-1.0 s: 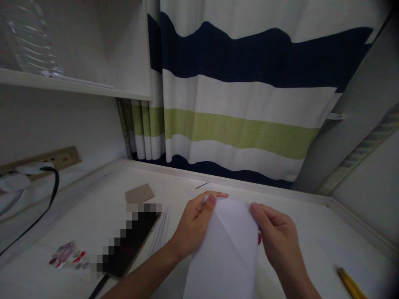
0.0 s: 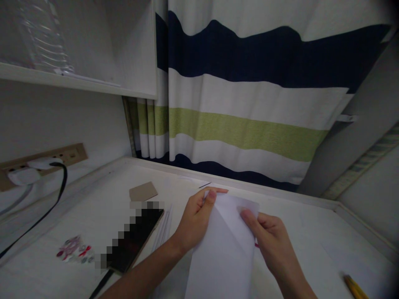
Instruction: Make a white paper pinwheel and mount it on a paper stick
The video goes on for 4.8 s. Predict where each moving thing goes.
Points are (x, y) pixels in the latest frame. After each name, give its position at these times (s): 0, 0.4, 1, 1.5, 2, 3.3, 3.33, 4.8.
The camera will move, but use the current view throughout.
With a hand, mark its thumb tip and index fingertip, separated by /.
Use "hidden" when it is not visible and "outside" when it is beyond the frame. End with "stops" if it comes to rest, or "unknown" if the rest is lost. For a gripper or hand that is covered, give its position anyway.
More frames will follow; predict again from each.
white paper sheet: (224, 252) (220, 245) (215, 240) (213, 234) (209, 227) (198, 219) (198, 219) (230, 209)
left hand: (216, 191)/(226, 194) (209, 185)/(217, 187) (201, 178)/(208, 178) (193, 173)/(199, 172) (189, 172)/(193, 169) (173, 167)/(177, 163) (172, 167)/(177, 163) (226, 204)/(231, 211)
right hand: (240, 211)/(243, 235) (232, 214)/(235, 241) (228, 217)/(228, 243) (225, 219)/(226, 244) (220, 224)/(222, 254) (219, 231)/(230, 265) (218, 232)/(228, 266) (248, 207)/(248, 230)

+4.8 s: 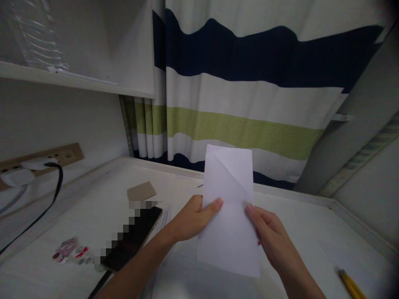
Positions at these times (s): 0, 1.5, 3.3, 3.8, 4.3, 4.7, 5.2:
white paper sheet: (229, 208) (207, 181) (266, 259) (233, 205) (232, 230) (224, 228) (227, 236)
left hand: (224, 203)/(229, 209) (203, 182)/(206, 183) (246, 260)/(233, 260) (225, 205)/(222, 221) (228, 212)/(231, 198) (228, 220)/(227, 223) (229, 220)/(226, 226)
right hand: (246, 205)/(246, 228) (229, 220)/(234, 260) (311, 208)/(309, 245) (255, 214)/(251, 209) (253, 224)/(244, 218) (245, 227)/(237, 222) (241, 229)/(235, 225)

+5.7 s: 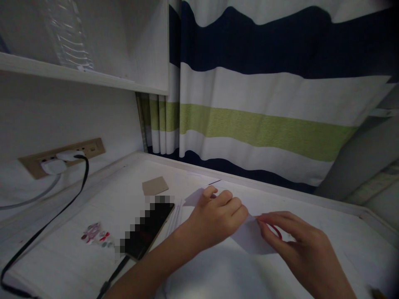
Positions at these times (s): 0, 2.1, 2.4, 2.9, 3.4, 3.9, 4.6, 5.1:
white paper sheet: (237, 229) (255, 235) (258, 236) (265, 239) (289, 232) (261, 227) (244, 224) (213, 197)
left hand: (242, 211)/(238, 217) (252, 219)/(248, 223) (252, 222)/(247, 228) (254, 226)/(249, 231) (237, 205)/(236, 206) (249, 212)/(249, 199) (246, 215)/(242, 218) (215, 183)/(212, 187)
right hand: (262, 228)/(256, 223) (265, 230)/(252, 223) (271, 235)/(254, 228) (286, 249)/(268, 241) (323, 241)/(308, 234) (279, 222)/(270, 217) (263, 223)/(257, 226) (298, 210)/(296, 209)

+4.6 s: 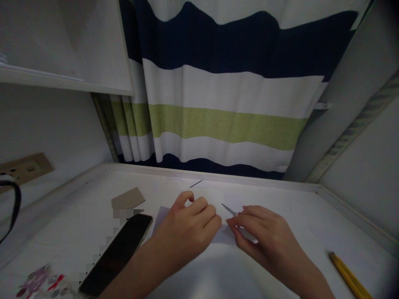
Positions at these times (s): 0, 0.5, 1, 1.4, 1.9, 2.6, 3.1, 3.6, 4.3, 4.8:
white paper sheet: (218, 233) (182, 210) (222, 234) (224, 235) (229, 234) (259, 223) (236, 202) (222, 218) (230, 201) (222, 202)
left hand: (219, 223)/(216, 226) (183, 195)/(183, 198) (221, 225)/(217, 227) (222, 224)/(218, 230) (221, 227)/(217, 232) (191, 199)/(190, 201) (221, 211)/(228, 216) (227, 221)/(220, 225) (201, 197)/(206, 188) unknown
right hand: (237, 227)/(232, 231) (268, 205)/(266, 203) (231, 222)/(226, 231) (235, 224)/(233, 236) (251, 227)/(241, 231) (294, 226)/(286, 220) (261, 199)/(261, 183) (214, 240)/(234, 188) (272, 199)/(270, 181) (243, 199)/(240, 185)

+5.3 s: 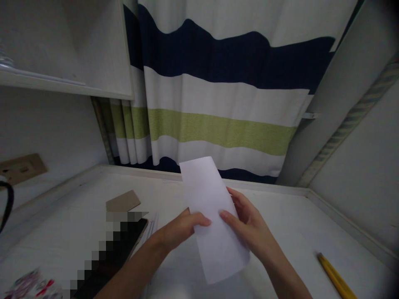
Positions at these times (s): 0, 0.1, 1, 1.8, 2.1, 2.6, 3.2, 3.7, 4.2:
white paper sheet: (214, 216) (215, 210) (212, 231) (214, 247) (212, 247) (176, 214) (205, 245) (203, 231) (194, 222)
left hand: (210, 221)/(221, 208) (210, 213)/(214, 199) (211, 222)/(207, 222) (212, 224)/(210, 228) (214, 223)/(210, 227) (173, 191)/(174, 196) (209, 221)/(205, 225) (197, 211)/(194, 217) (190, 204)/(189, 211)
right hand: (223, 211)/(224, 190) (226, 210)/(226, 190) (225, 227)/(220, 223) (223, 228)/(220, 232) (226, 232)/(223, 235) (252, 210)/(248, 208) (220, 230)/(211, 232) (227, 229)/(220, 235) (242, 218)/(233, 217)

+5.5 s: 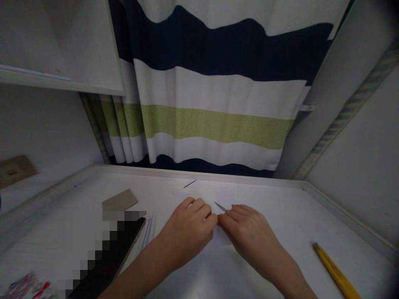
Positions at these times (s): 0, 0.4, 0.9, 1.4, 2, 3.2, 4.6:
white paper sheet: (218, 234) (220, 232) (224, 218) (265, 208) (218, 229) (208, 230) (222, 221)
left hand: (211, 222)/(209, 227) (209, 224)/(206, 227) (201, 217)/(201, 221) (177, 193)/(176, 196) (214, 220)/(213, 222) (208, 218)/(212, 217) (179, 202)/(178, 206)
right hand: (225, 221)/(223, 232) (234, 224)/(226, 224) (247, 217)/(239, 217) (286, 208)/(278, 202) (227, 220)/(223, 224) (222, 223)/(217, 224) (271, 217)/(265, 216)

